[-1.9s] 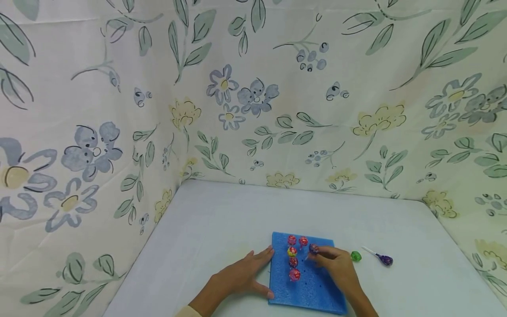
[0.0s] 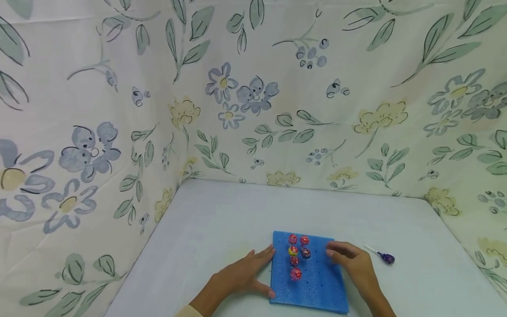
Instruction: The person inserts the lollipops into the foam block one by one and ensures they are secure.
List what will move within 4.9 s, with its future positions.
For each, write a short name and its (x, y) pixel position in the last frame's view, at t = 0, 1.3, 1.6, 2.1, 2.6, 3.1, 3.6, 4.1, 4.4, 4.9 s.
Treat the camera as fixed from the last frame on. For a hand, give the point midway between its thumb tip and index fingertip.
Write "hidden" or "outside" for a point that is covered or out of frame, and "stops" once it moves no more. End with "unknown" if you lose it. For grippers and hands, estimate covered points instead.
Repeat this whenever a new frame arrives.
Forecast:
purple wrapped lollipop: (387, 258) hidden hidden (384, 257) (388, 258) (386, 258) (387, 258) (389, 250) (387, 250) (382, 248)
right hand: (328, 248) (376, 249) (384, 252) (392, 253) (394, 255) (389, 257) (388, 260) (390, 250) (384, 246) (376, 244)

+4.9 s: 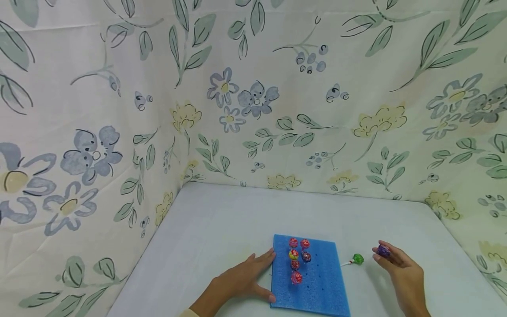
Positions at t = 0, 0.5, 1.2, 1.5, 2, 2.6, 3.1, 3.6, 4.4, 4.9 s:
purple wrapped lollipop: (383, 251) (367, 248) (347, 251) (340, 254) (328, 259) (318, 261) (313, 263) (310, 265) stops
right hand: (377, 248) (363, 253) (346, 259) (339, 260) (326, 264) (315, 266) (311, 269) (308, 273) (313, 268) (327, 260)

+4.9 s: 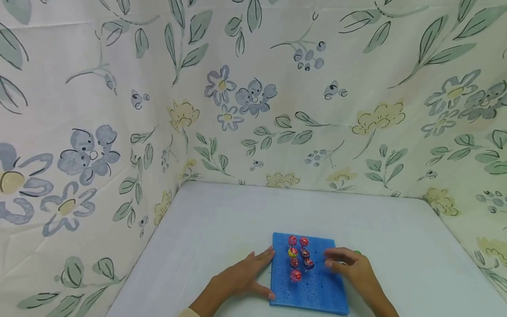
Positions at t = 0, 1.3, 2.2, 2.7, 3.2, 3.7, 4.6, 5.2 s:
green wrapped lollipop: (357, 253) (355, 256) (356, 257) (357, 257) (356, 256) (351, 250) (344, 254) (334, 261)
right hand: (326, 258) (358, 251) (358, 258) (357, 257) (355, 256) (347, 248) (341, 253) (331, 264)

